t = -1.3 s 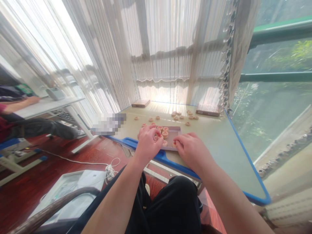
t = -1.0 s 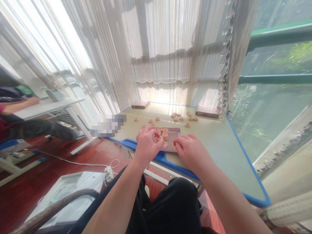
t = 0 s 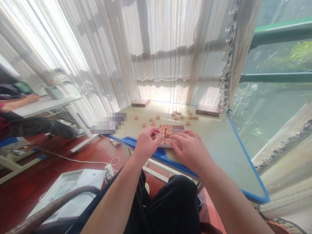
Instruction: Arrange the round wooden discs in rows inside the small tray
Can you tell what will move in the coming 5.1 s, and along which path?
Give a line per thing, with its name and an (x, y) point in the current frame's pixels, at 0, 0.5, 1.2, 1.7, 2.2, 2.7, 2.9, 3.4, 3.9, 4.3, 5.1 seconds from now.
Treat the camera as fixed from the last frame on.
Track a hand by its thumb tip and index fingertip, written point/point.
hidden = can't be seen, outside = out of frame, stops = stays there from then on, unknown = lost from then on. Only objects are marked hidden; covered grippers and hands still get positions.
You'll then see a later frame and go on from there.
small shallow tray: (172, 136) (171, 136) (171, 136) (174, 138) (174, 140) (174, 140) (175, 139) (176, 138) (176, 139) (177, 139) (177, 141)
round wooden disc: (168, 141) (170, 142) (169, 142) (169, 143) (168, 145) (168, 146) (168, 145) (167, 143) hidden hidden (182, 149)
left hand: (161, 135)/(160, 133) (158, 136)/(160, 134) (159, 136)/(161, 134) (164, 137)/(163, 135) (162, 148)/(162, 121) (163, 151)/(168, 129) (165, 150)/(168, 129) (169, 151)/(170, 130) (169, 151)/(169, 130) (168, 151)/(170, 130) (171, 151)/(168, 128)
right hand: (173, 140)/(170, 141) (172, 147)/(168, 140) (170, 144)/(167, 142) (170, 141)/(167, 140) (169, 144)/(168, 141) (170, 145)/(168, 145) (170, 143)/(169, 141) (172, 142)/(170, 133) (172, 143)/(168, 141) (172, 144)/(163, 143) (186, 144)/(183, 145)

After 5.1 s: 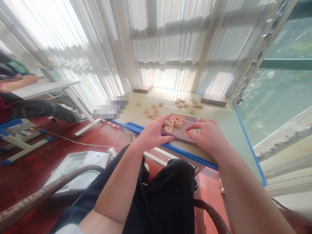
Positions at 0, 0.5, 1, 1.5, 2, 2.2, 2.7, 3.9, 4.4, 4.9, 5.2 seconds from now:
small shallow tray: (181, 128) (181, 127) (181, 127) (181, 128) (183, 129) (185, 132) (187, 134) stops
round wooden disc: (187, 135) (182, 131) (178, 130) (177, 130) (182, 135) stops
round wooden disc: (181, 119) (181, 119) (181, 119) (185, 121) (188, 123) (188, 126) (188, 123) (185, 123) stops
left hand: (174, 137)/(173, 115) (175, 137)/(173, 116) (175, 137)/(173, 116) (175, 137)/(174, 117) (172, 139)/(174, 119) (172, 140)/(174, 120) (173, 143)/(176, 122) (174, 143)/(176, 124) stops
right hand: (189, 131)/(186, 132) (184, 129)/(183, 130) (180, 129)/(181, 130) (181, 125)/(180, 125) (190, 126)/(187, 120) (192, 128)/(190, 124) (190, 123)/(191, 121) (186, 123)/(188, 122) (187, 122)/(185, 123) (189, 125)/(184, 125) (188, 127)/(184, 130)

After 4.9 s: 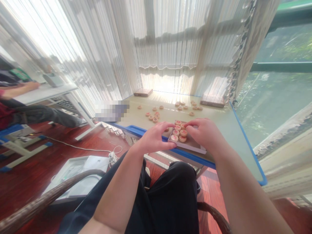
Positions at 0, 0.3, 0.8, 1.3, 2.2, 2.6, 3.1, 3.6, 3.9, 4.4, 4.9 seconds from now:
left hand: (175, 145)/(177, 127) (175, 146)/(176, 127) (175, 145)/(177, 128) (174, 145)/(178, 128) (169, 123)/(181, 114) (164, 124)/(175, 121) (152, 116)/(161, 107) (165, 109)/(171, 105) (181, 107)/(187, 104) (180, 110)/(183, 107) (173, 105)/(177, 100)
right hand: (189, 127)/(184, 128) (188, 128)/(184, 132) (186, 133)/(184, 138) (186, 131)/(183, 136) (192, 125)/(190, 131) (205, 128)/(197, 124) (204, 123)/(199, 116) (196, 121)/(192, 119) stops

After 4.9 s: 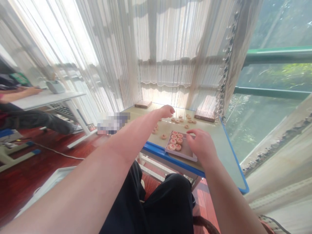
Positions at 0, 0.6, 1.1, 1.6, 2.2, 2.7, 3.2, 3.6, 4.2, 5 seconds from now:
round wooden disc: (173, 113) (181, 121) (183, 127) (181, 129) (187, 134) (186, 144) (183, 143) (185, 145) (178, 147) (177, 148)
left hand: (170, 118)/(174, 113) (183, 124)/(181, 120) (187, 130)/(184, 120) (180, 129)/(179, 122) (174, 132)/(174, 125) (160, 138)/(162, 141) (162, 142)/(166, 139) (162, 140)/(164, 139) (160, 136)/(162, 137) (160, 136)/(162, 137)
right hand: (189, 134)/(187, 133) (186, 132)/(187, 127) (185, 132)/(182, 125) (184, 132)/(183, 127) (189, 134)/(188, 133) (187, 143)/(186, 138) (185, 143)/(185, 141) (187, 145)/(186, 146) (180, 146)/(178, 147) (179, 147)/(180, 145)

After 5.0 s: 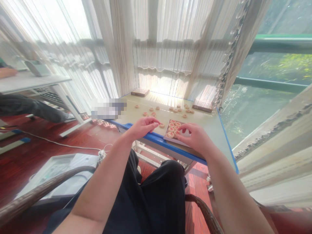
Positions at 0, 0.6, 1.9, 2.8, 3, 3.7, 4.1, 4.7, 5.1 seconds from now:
round wooden disc: (161, 126) (161, 126) (161, 126) (161, 126) (161, 126) (161, 126) (166, 125) (184, 121) (182, 123)
left hand: (159, 124)/(161, 125) (159, 125)/(160, 126) (153, 118)/(153, 117) (162, 115)/(162, 117) (162, 118)/(162, 116) (165, 119)/(167, 112) (175, 125)/(177, 118) (182, 125)/(182, 119) (182, 127)/(184, 120)
right hand: (177, 135)/(179, 133) (177, 135)/(177, 133) (176, 133)/(179, 134) (177, 133)/(177, 134) (180, 132)/(178, 132) (180, 130)/(179, 127) (182, 125)/(180, 126) (185, 123)/(182, 124) (182, 125)/(180, 128)

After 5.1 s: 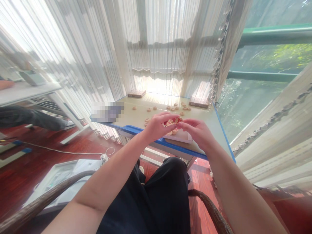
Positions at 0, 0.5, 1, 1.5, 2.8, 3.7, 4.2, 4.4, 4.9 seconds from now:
round wooden disc: (177, 121) (178, 121) (182, 126) (179, 134) (176, 135) stops
left hand: (178, 125)/(179, 118) (177, 126)/(181, 118) (168, 119)/(170, 114) (166, 120)/(166, 120) (174, 133)/(175, 132) (170, 134)/(173, 134) (169, 134)/(173, 136) (170, 134)/(174, 136) (171, 134)/(176, 135)
right hand: (178, 123)/(177, 126) (179, 124)/(178, 119) (181, 128)/(182, 124) (180, 135)/(180, 135) (180, 135)/(179, 137) stops

